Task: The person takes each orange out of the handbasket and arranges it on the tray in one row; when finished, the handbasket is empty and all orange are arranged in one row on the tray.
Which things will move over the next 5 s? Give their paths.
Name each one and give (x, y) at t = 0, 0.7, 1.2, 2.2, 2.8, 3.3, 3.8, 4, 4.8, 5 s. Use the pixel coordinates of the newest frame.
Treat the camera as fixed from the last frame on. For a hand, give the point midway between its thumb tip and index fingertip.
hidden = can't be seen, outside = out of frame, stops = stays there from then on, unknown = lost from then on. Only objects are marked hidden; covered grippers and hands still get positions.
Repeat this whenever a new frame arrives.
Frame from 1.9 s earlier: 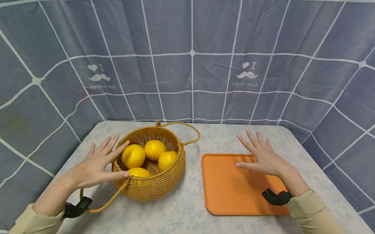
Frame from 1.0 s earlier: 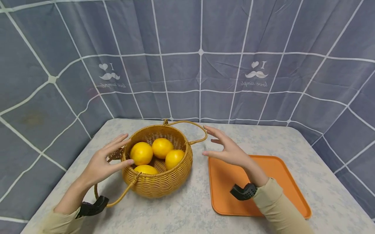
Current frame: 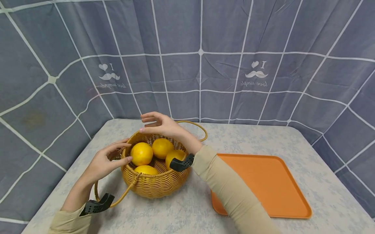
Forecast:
yellow-orange fruit: (141, 154) (141, 154) (142, 155) (143, 157) (142, 161) (141, 164) (142, 166) (142, 167) (142, 165) (142, 163)
right hand: (139, 124) (137, 147) (138, 151) (139, 151) (139, 157) (140, 159) (138, 162) (138, 164) (138, 163) (140, 159)

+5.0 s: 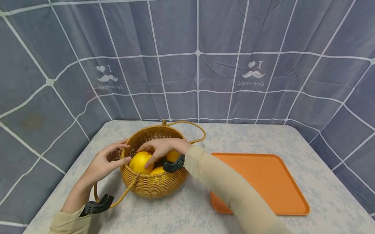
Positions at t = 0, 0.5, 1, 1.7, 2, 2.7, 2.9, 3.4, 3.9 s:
yellow-orange fruit: (141, 163) (154, 139) (182, 127) (214, 144) (219, 153) (220, 166) (219, 168) (218, 172) (219, 173)
right hand: (138, 159) (158, 133) (188, 124) (219, 144) (223, 154) (219, 166) (218, 168) (215, 172) (217, 172)

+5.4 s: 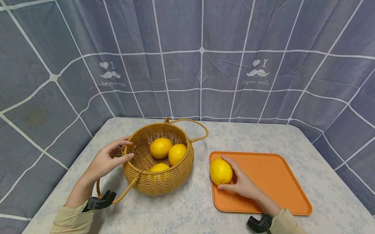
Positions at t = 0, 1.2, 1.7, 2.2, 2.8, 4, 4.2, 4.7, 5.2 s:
yellow-orange fruit: (161, 148) (161, 148) (161, 148) (161, 148) (161, 148) (161, 148) (161, 148) (157, 151) (155, 156)
right hand: (218, 171) (220, 169) (220, 143) (191, 120) (154, 113) (146, 139) (146, 142) (148, 148) (151, 154)

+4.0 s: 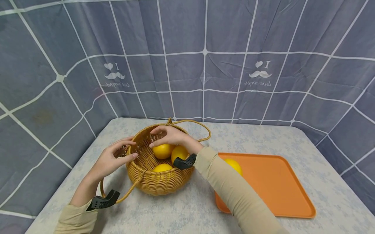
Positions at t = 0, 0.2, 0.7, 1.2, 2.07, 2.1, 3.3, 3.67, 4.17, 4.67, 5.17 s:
yellow-orange fruit: (163, 150) (163, 150) (160, 151) (158, 156) (157, 157) (157, 157) (156, 148) (173, 134) (208, 132) (238, 142) (254, 156)
right hand: (149, 139) (149, 142) (151, 149) (154, 155) (154, 156) (154, 156) (154, 146) (174, 131) (208, 129) (239, 140) (255, 152)

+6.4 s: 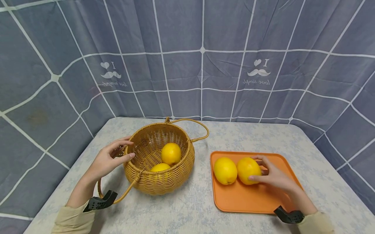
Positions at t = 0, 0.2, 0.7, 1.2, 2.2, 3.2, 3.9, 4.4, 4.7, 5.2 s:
right hand: (250, 167) (248, 167) (245, 168) (246, 167) (244, 167) (242, 167) (245, 152) (214, 123) (191, 116) (160, 121)

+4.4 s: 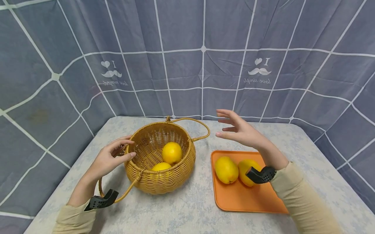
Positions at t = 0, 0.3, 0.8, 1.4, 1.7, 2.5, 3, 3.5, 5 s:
yellow-orange fruit: (172, 153) (172, 153) (172, 153) (172, 153) (172, 153) (172, 153) (172, 153) (170, 155) (160, 144)
right hand: (215, 122) (192, 115) (161, 120) (148, 133) (147, 142) (150, 149) (156, 154) (159, 155) (149, 136)

